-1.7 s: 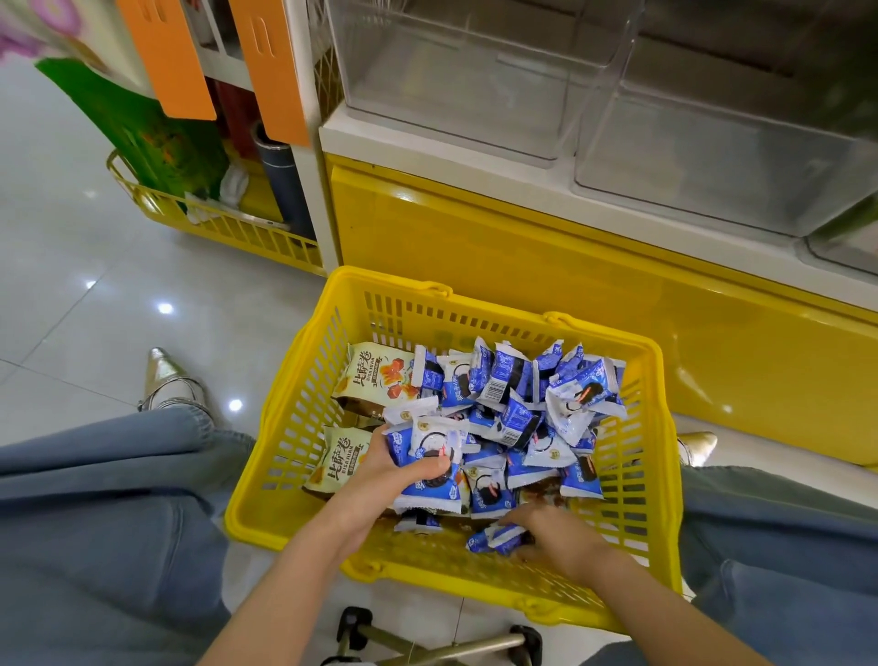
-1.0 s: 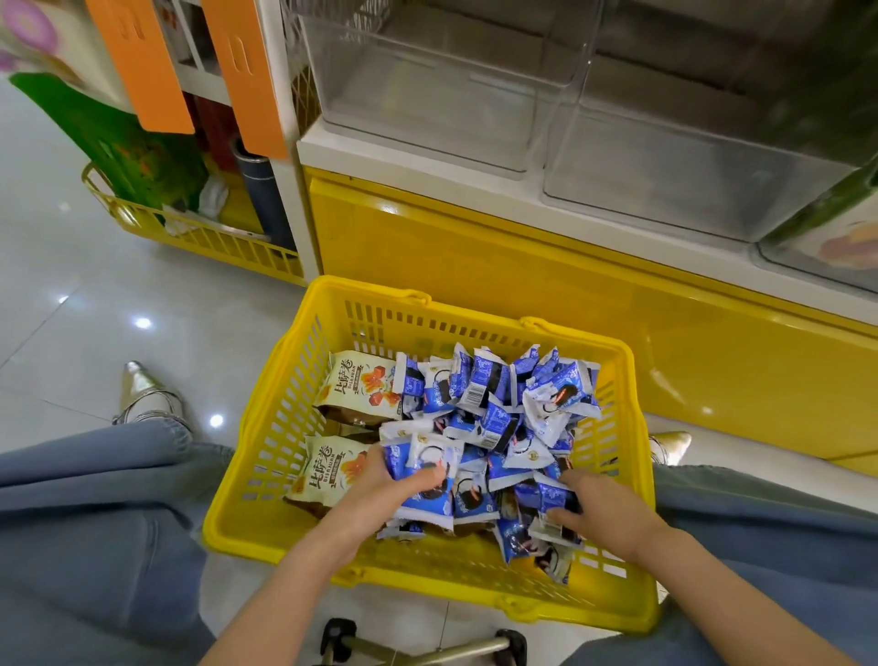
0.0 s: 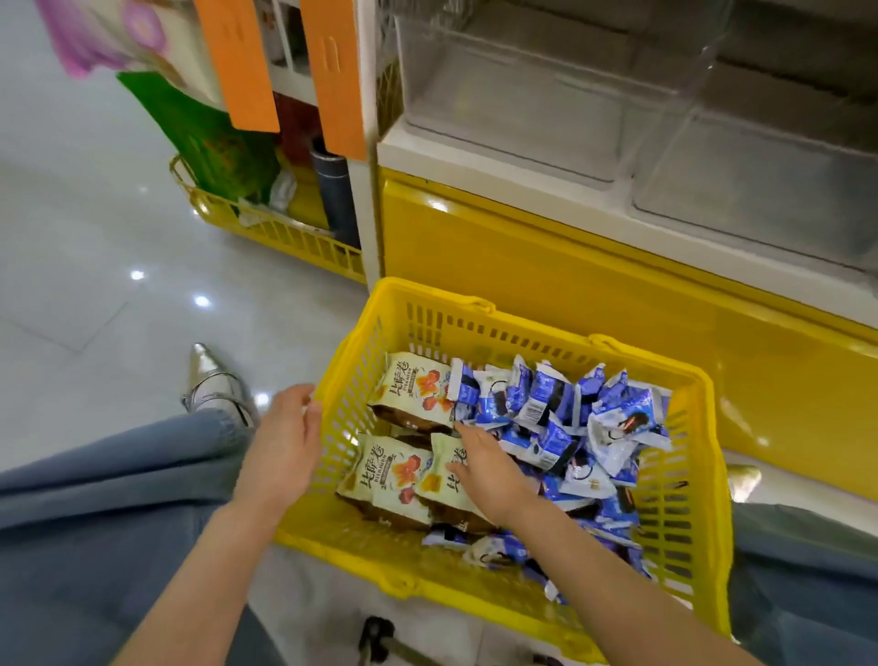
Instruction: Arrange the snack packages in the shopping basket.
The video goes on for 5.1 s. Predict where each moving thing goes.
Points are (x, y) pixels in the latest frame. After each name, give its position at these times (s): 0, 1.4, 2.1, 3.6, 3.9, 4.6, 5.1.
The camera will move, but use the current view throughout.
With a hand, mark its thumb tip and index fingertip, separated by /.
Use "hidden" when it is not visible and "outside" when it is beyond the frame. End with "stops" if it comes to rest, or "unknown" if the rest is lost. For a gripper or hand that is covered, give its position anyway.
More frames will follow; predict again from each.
cream pizza-roll snack bag: (450, 478) (412, 441) (373, 471) stops
blue and white cookie packet: hidden hidden (467, 447) (467, 478) (424, 470) (411, 468) (398, 452)
left hand: (318, 402)/(320, 396) (319, 400)/(314, 378) (325, 407)/(329, 418) (458, 453)/(427, 426) (423, 432)/(425, 430) (410, 429)/(408, 427) (396, 415)/(393, 411)
right hand: (447, 456)/(454, 415) (428, 424)/(433, 422) (453, 490)/(448, 464) (466, 475)/(478, 456) (479, 476)/(468, 464) (488, 482)/(499, 476) (491, 486)/(495, 490)

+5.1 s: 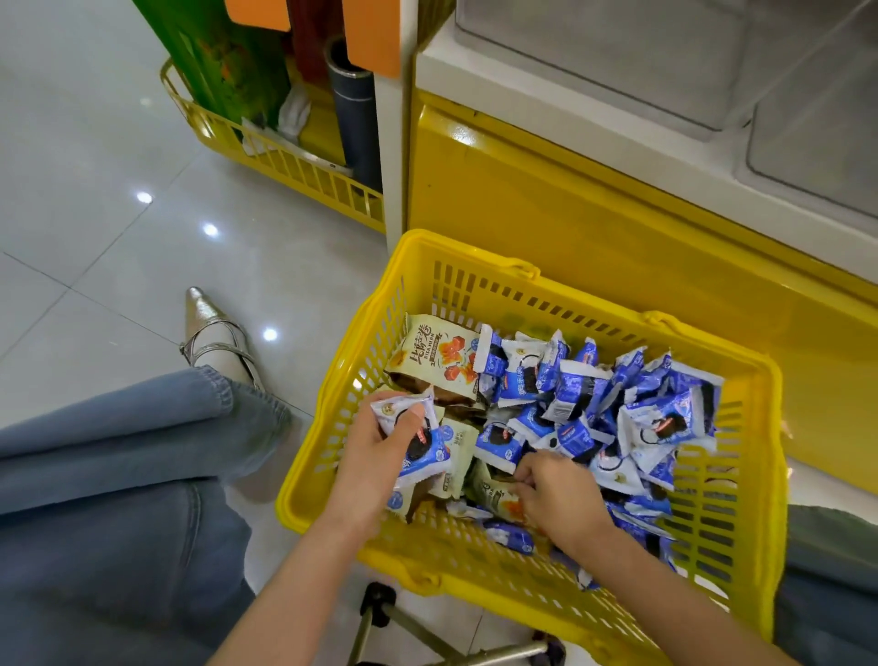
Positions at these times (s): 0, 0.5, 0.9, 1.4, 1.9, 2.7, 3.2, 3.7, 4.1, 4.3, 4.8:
cream pizza-roll snack bag: (499, 494) (491, 392) (439, 344) stops
blue and white cookie packet: (414, 437) (359, 397) (350, 406) (497, 470) (495, 492) hidden hidden hidden hidden hidden hidden
left hand: (415, 399)/(412, 395) (346, 359)/(342, 362) (335, 367)/(327, 371) (488, 468)/(497, 436) (351, 377)/(348, 356) (580, 404)/(562, 365) (492, 491)/(502, 465) (596, 380)/(582, 343) (651, 399)/(603, 360) (647, 408)/(611, 367) (513, 545)/(532, 488)
right hand: (510, 473)/(514, 476) (522, 354)/(529, 370) (474, 332)/(480, 339) (494, 471)/(503, 457) (513, 492)/(514, 457) (652, 424)/(673, 430) (552, 487)/(561, 502) (693, 413)/(726, 392) (668, 411)/(705, 400) (664, 417)/(695, 395) (586, 539)/(587, 508)

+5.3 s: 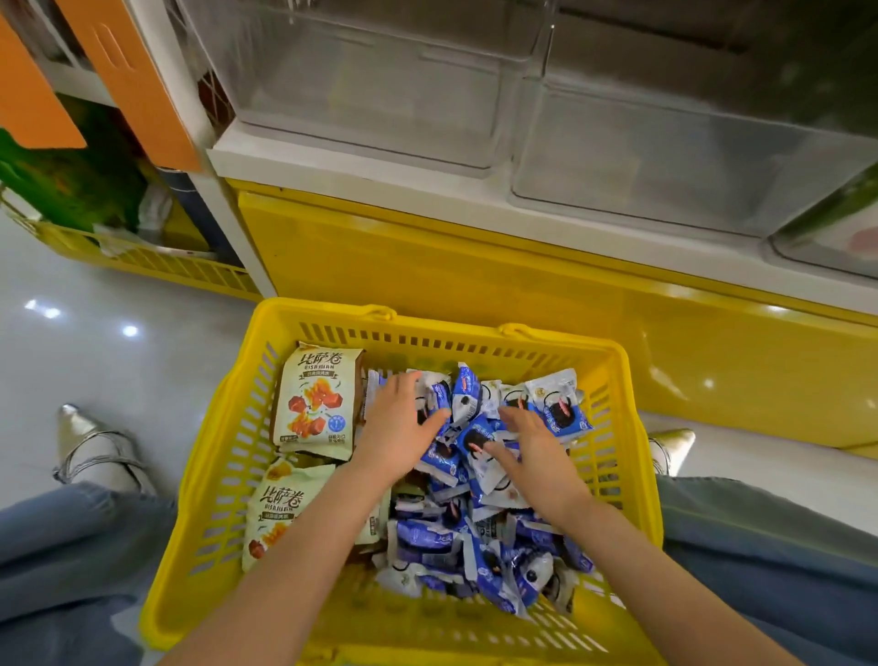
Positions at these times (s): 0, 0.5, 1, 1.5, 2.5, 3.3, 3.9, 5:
cream pizza-roll snack bag: hidden hidden hidden hidden hidden (519, 473) (513, 478) (455, 440)
left hand: (448, 401)/(423, 363) (436, 409)/(423, 392) (446, 485)/(435, 476) (416, 499)/(424, 457) (432, 415)/(417, 403) (447, 561)/(440, 524) (473, 467)/(464, 465) (458, 428)/(427, 393)
right hand: (482, 438)/(494, 401) (443, 419)/(459, 382) (464, 480)/(462, 429) (538, 486)/(525, 459) (496, 426)/(537, 392) (513, 592)/(529, 490) (501, 443)/(499, 421) (491, 412)/(496, 430)

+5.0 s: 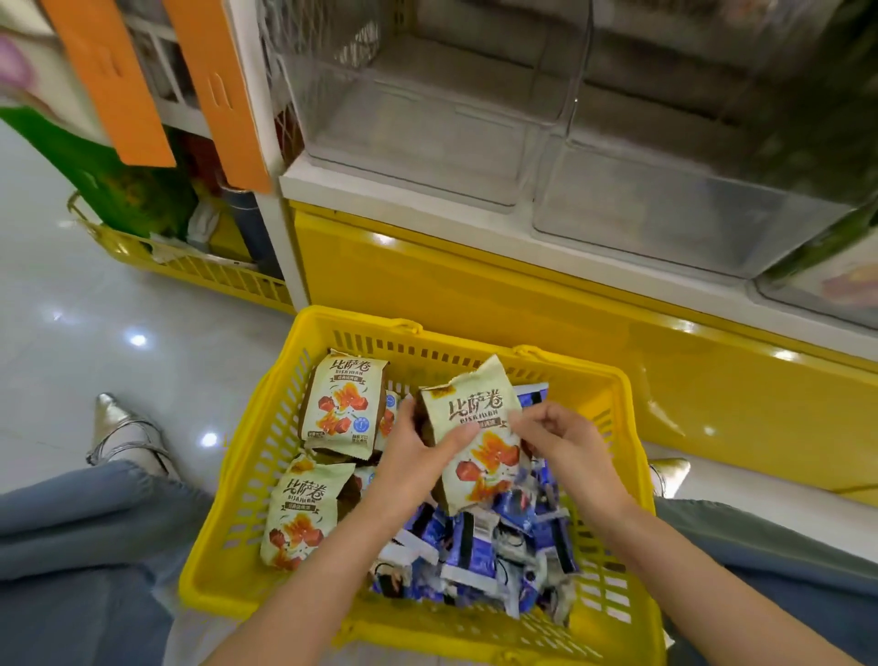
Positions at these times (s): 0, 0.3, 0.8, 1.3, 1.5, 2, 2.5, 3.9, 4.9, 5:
cream pizza-roll snack bag: (475, 434) (418, 438) (331, 398) stops
bunch of blue cookie packets: hidden hidden hidden hidden hidden hidden hidden (468, 515) (424, 533) (417, 532)
left hand: (478, 424)/(450, 394) (390, 389)/(394, 383) (260, 426)/(258, 442) (290, 412)/(288, 395) (410, 445)/(414, 420) (470, 420)/(449, 393) (475, 415)/(466, 421) (478, 481)/(449, 454) (453, 519)/(442, 491) (444, 509)/(430, 480)
right hand: (507, 413)/(511, 429) (418, 423)/(449, 394) (330, 373)/(368, 375) (437, 416)/(440, 414) (501, 479)/(511, 455) (521, 455)/(551, 451) (512, 464)/(535, 454) (484, 474)/(480, 473) (531, 431)/(552, 422) (530, 430)/(559, 424)

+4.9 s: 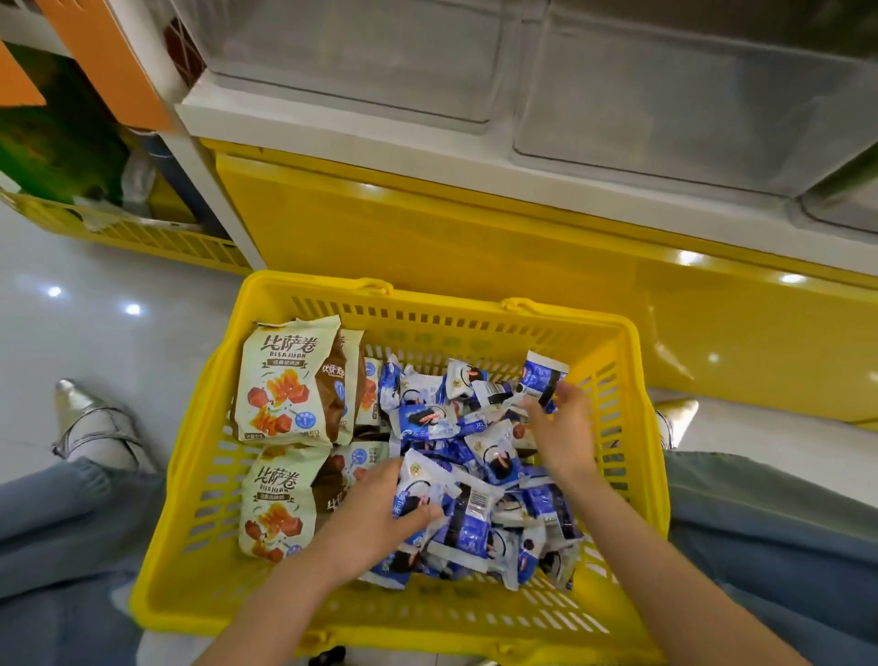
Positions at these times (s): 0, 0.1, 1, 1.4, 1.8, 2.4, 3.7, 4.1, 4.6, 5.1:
cream pizza-roll snack bag: hidden hidden hidden hidden (530, 412) (522, 413) (484, 491) (316, 567) (255, 520) (263, 523)
bunch of blue cookie packets: (414, 511) (406, 510) (395, 539) stops
blue and white cookie packet: (540, 379) (540, 380) (413, 418) (410, 423) (410, 440) (407, 438) hidden hidden hidden hidden
blue and white cookie packet: hidden hidden hidden (529, 383) (404, 399) (393, 400) hidden hidden hidden hidden
left hand: (442, 500)/(429, 468) (432, 489)/(415, 458) (422, 406)/(415, 387) (415, 402)/(411, 392) (402, 421)/(398, 405) (413, 394)/(388, 380) (465, 463)/(419, 381) (347, 503)/(331, 431) (188, 467)/(202, 461) (184, 463)/(199, 462)
right hand: (527, 393)/(551, 380) (527, 389)/(560, 379) (518, 386)/(543, 368) (519, 384)/(536, 370) (414, 402)/(428, 365) (521, 397)/(525, 383) (499, 398)/(505, 414) (318, 563)/(355, 442) (298, 477)/(323, 516) (273, 504)/(313, 479)

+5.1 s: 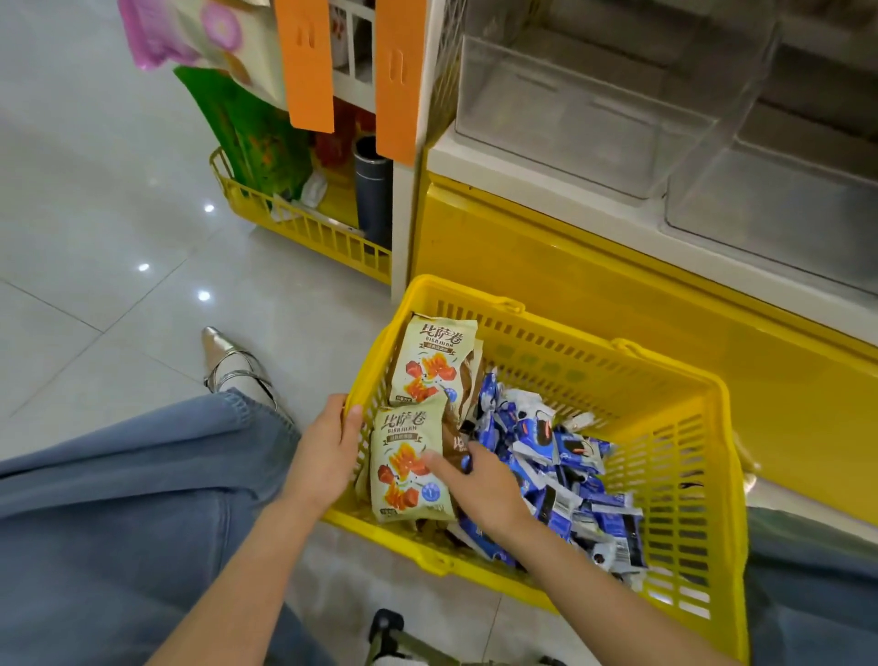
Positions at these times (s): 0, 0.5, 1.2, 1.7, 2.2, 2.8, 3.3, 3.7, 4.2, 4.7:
cream pizza-roll snack bag: hidden hidden hidden (551, 424) (566, 427) (629, 396) (502, 368) (435, 323) (442, 325) (442, 325)
left hand: (360, 401)/(362, 406) (359, 397)/(360, 399) (553, 444)/(530, 427) (510, 406)/(497, 395) (513, 410)/(499, 403) (583, 384)/(538, 337) (477, 353)/(478, 342) (366, 368)/(375, 382) (368, 367)/(377, 365) (526, 490)/(514, 447)
right hand: (421, 448)/(438, 444) (418, 470)/(440, 458) (556, 459)/(565, 424) (560, 421)/(553, 424) (579, 414)/(578, 426) (673, 374)/(676, 385) (530, 361)/(530, 347) (443, 328)/(445, 328) (505, 302)/(520, 300) (542, 534)/(559, 464)

